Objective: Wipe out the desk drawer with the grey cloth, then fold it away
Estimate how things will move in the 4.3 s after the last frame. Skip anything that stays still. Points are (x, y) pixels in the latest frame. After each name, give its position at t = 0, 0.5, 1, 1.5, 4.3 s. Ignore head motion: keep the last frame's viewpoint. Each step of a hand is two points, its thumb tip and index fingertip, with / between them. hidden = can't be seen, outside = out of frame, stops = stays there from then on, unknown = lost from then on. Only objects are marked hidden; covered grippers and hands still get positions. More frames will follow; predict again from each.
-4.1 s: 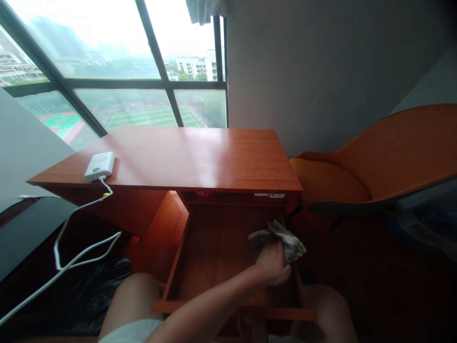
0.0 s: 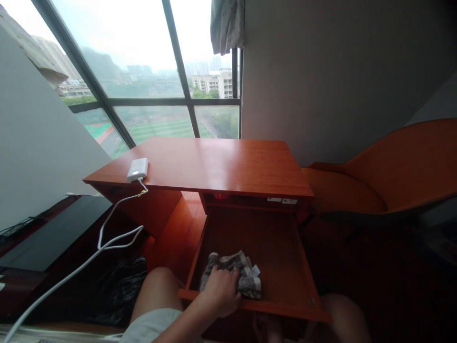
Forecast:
grey patterned cloth: (234, 273) (276, 245) (242, 219) (243, 217) (253, 279)
left hand: (239, 292)/(238, 277) (285, 270)/(288, 245) (245, 227)/(248, 210) (246, 221)/(245, 208) (263, 316)/(271, 292)

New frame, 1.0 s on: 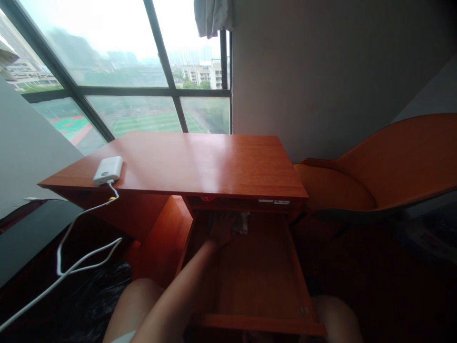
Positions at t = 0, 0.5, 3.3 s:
grey patterned cloth: (232, 223) (233, 220) (242, 296)
left hand: (236, 232)/(238, 213) (237, 224)/(236, 210) (253, 341)/(262, 310)
right hand: (318, 299)/(319, 299) (301, 290)/(298, 289) unknown

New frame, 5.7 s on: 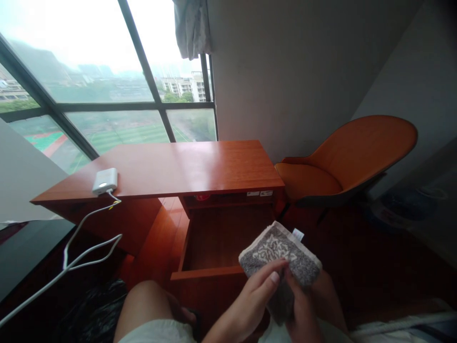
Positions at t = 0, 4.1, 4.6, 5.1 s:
grey patterned cloth: (280, 259) (276, 221) (279, 225) (287, 248)
wooden desk drawer: (227, 243) (236, 253) stops
left hand: (277, 278)/(284, 263) (183, 301)/(183, 292) stops
right hand: (286, 271)/(277, 263) (284, 242)/(280, 236) (290, 251)/(284, 243) (286, 259)/(284, 256)

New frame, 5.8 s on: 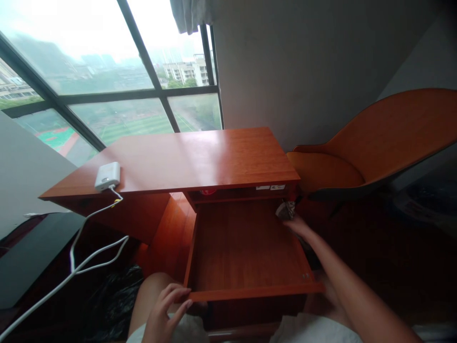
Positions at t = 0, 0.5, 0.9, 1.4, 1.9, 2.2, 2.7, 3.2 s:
grey patterned cloth: (286, 212) (288, 214) (300, 240) (296, 240) (302, 236) (296, 236) (291, 233) (307, 240)
right hand: (284, 222)/(283, 210) (283, 220)/(281, 213) (292, 246)/(289, 240) (298, 258)/(302, 235) (304, 246)/(300, 240) (298, 249)/(298, 241) (293, 250)/(298, 233) (308, 238)/(302, 236)

